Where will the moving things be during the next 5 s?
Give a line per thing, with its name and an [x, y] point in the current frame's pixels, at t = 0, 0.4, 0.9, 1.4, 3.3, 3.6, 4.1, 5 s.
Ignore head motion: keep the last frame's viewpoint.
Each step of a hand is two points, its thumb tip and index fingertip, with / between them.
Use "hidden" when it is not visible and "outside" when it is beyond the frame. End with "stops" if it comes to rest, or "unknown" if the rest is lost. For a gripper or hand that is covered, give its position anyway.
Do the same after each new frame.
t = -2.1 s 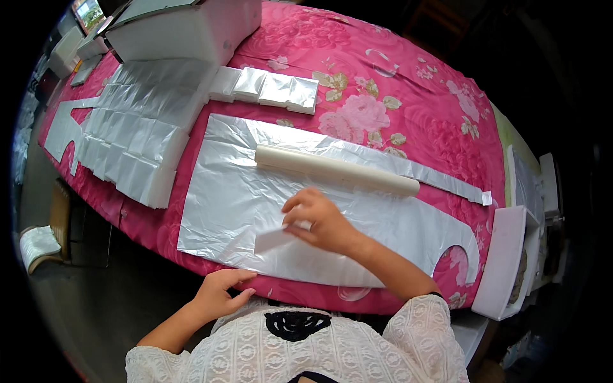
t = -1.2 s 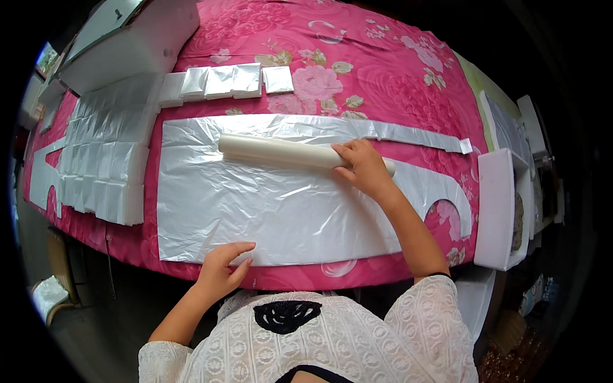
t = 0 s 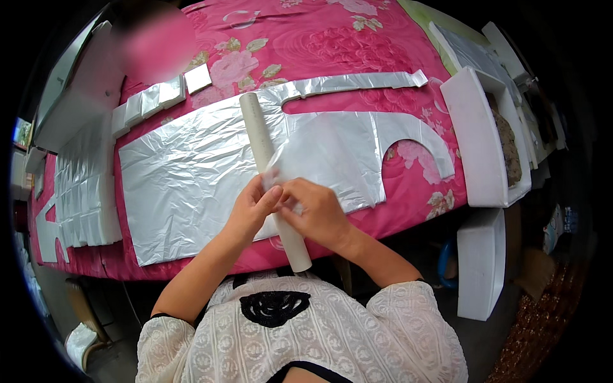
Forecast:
white plastic tube: [270, 177] [275, 182] [289, 182] [287, 183] [290, 182] [229, 198] [170, 220] [147, 190]
thin white plastic apron: [297, 163] [244, 181] [235, 182] [232, 172] [203, 183] [189, 188] [157, 213] [141, 180]
left hand: [280, 193]/[280, 175] [161, 213]/[163, 213] [143, 195]/[144, 184] [276, 195]/[268, 161] [193, 270]/[182, 248] [174, 271]/[163, 252] [171, 301]/[154, 283] [197, 284]/[191, 271]
right hand: [283, 206]/[287, 199] [287, 252]/[309, 235] [304, 256]/[320, 250] [300, 239]/[320, 237] [303, 214]/[290, 180] [223, 276]/[204, 254] [179, 236]/[157, 224] [116, 211]/[131, 186]

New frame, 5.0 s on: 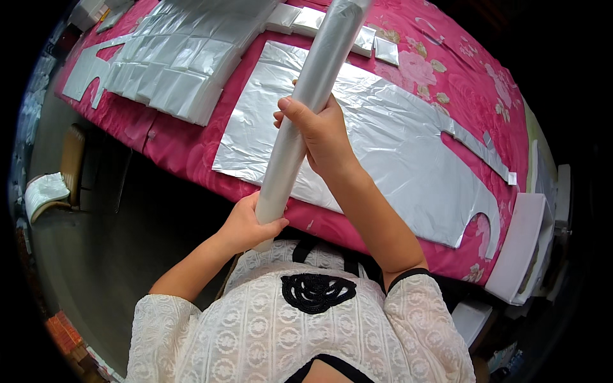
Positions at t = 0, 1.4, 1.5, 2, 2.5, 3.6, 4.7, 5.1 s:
white plastic tube: [306, 105] [321, 186] [318, 188] [283, 233] [381, 187] [455, 161] [391, 111] [391, 111]
thin white plastic apron: [311, 91] [334, 175] [332, 178] [412, 154] [380, 156] [387, 160] [376, 171] [376, 182]
left hand: [286, 229]/[282, 211] [283, 240]/[286, 231] [283, 243]/[287, 231] [233, 273]/[247, 254] [345, 186]/[373, 169] [359, 245]/[376, 197] [337, 247]/[354, 231] [353, 235]/[359, 229]
right hand: [284, 99]/[292, 87] [387, 128]/[382, 133] [380, 133]/[378, 139] [460, 132]/[459, 134] [420, 117]/[417, 117] [450, 179]/[460, 161] [376, 204]/[367, 183] [377, 208]/[370, 189]

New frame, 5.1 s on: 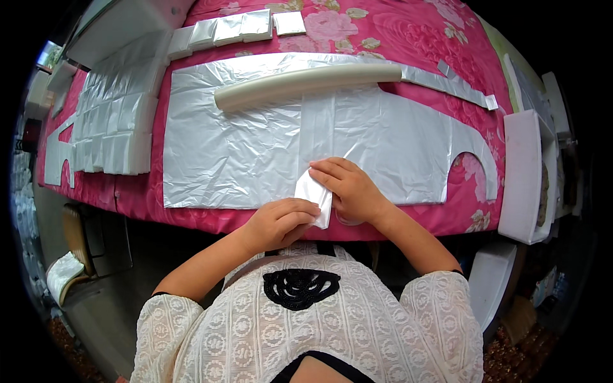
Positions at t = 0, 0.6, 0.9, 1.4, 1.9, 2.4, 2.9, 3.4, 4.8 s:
thin white plastic apron: [317, 163] [319, 173] [321, 135] [321, 136] [322, 139] [317, 192] [315, 188] [314, 151] [309, 146]
left hand: [310, 226]/[310, 220] [299, 184]/[311, 154] [310, 163]/[303, 128] [324, 182]/[317, 140] [307, 158]/[317, 131] [295, 206]/[310, 186] [291, 199]/[313, 173] [303, 161]/[283, 126] [266, 222]/[271, 221]
right hand: [332, 188]/[314, 173] [335, 169]/[328, 160] [330, 142]/[333, 154] [331, 154]/[333, 126] [342, 139]/[326, 125] [334, 190]/[324, 180] [336, 189]/[326, 179] [326, 153]/[333, 167] [283, 166]/[285, 132]

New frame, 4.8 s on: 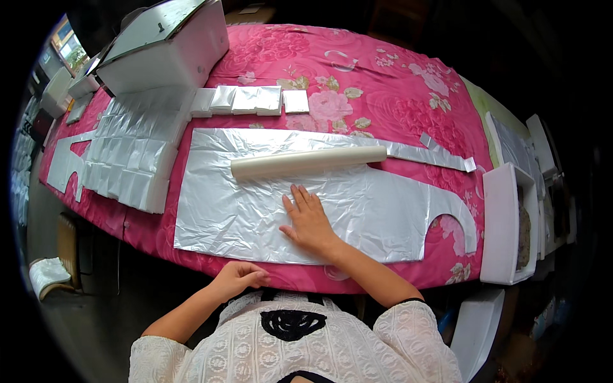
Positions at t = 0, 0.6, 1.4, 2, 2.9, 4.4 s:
white plastic tube: [308, 162] [308, 162] [308, 168] [319, 215] [352, 219] [356, 221]
thin white plastic apron: [305, 213] [266, 249] [300, 101] stops
thin white plastic apron: [335, 196] [335, 196] [335, 196] [335, 196] [373, 212] [310, 196]
left hand: [263, 274]/[267, 274] [245, 273]/[243, 257] [249, 261]/[252, 242] [323, 238]/[316, 195] [355, 242]/[355, 211] [337, 231]/[343, 201]
right hand: [281, 228]/[285, 199] [274, 239]/[275, 236] [325, 152]/[329, 136] [332, 237]/[331, 219] [400, 222]/[405, 220] [345, 290]/[355, 292]

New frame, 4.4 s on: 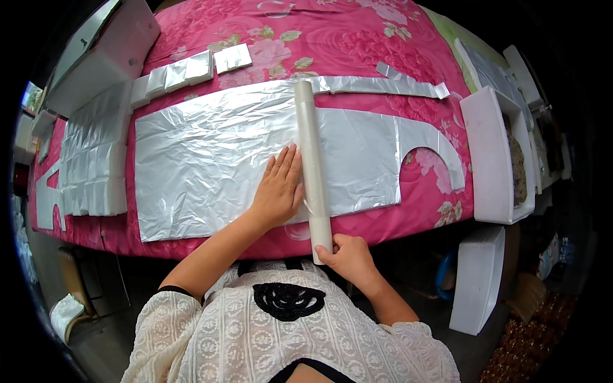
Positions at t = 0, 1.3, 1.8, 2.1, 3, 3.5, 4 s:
white plastic tube: [313, 170] [309, 169] [309, 169] [309, 169] [309, 169] [289, 173] [189, 185]
thin white plastic apron: [259, 153] [251, 152] [249, 145] [234, 151] [258, 155] [232, 164] [192, 168]
left hand: [296, 185]/[296, 151] [300, 190]/[294, 156] [278, 205]/[276, 176] [199, 173]/[170, 157] [174, 180]/[157, 162] [141, 208]/[127, 193] [166, 248]/[150, 229]
right hand: [317, 249]/[332, 250] [225, 101]/[230, 74] [172, 192]/[167, 148] [171, 174]/[182, 172] [460, 69]/[450, 71] [281, 208]/[267, 174] [208, 198]/[189, 176]

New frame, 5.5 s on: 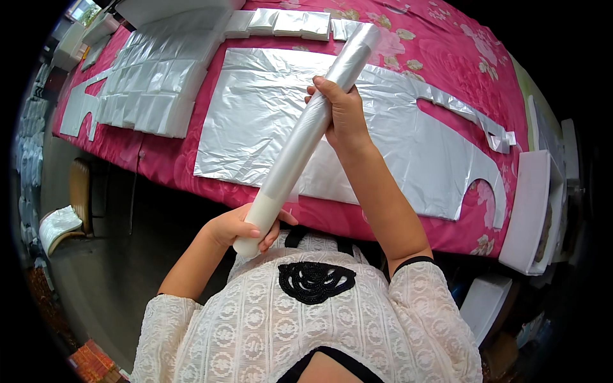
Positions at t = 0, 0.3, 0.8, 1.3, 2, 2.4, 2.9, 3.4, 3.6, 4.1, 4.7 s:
white plastic tube: [305, 139] [304, 152] [291, 189] [281, 202] [337, 166] [351, 150] [436, 129] [360, 134] [349, 89] stops
thin white plastic apron: [314, 123] [311, 141] [307, 169] [319, 161] [352, 142] [364, 129] [355, 140] [350, 155] [349, 144] [351, 155] [354, 174]
left hand: [257, 239]/[292, 223] [283, 199]/[286, 194] [265, 228]/[276, 232] [259, 247]/[268, 237] [305, 176]/[319, 148] [326, 229]/[339, 182] [333, 233]/[347, 188] [340, 244]/[350, 203] [340, 244]/[352, 205] [317, 235]/[331, 217] [329, 226]/[349, 196]
right hand: [317, 78]/[325, 76] [311, 108]/[324, 102] [370, 99]/[368, 101] [372, 105]/[372, 111] [392, 96]/[390, 99] [395, 91]/[399, 88] [430, 145]/[438, 123] [376, 142]/[362, 123] [364, 99]/[351, 81] [361, 188]/[347, 168] [361, 184]/[353, 170]

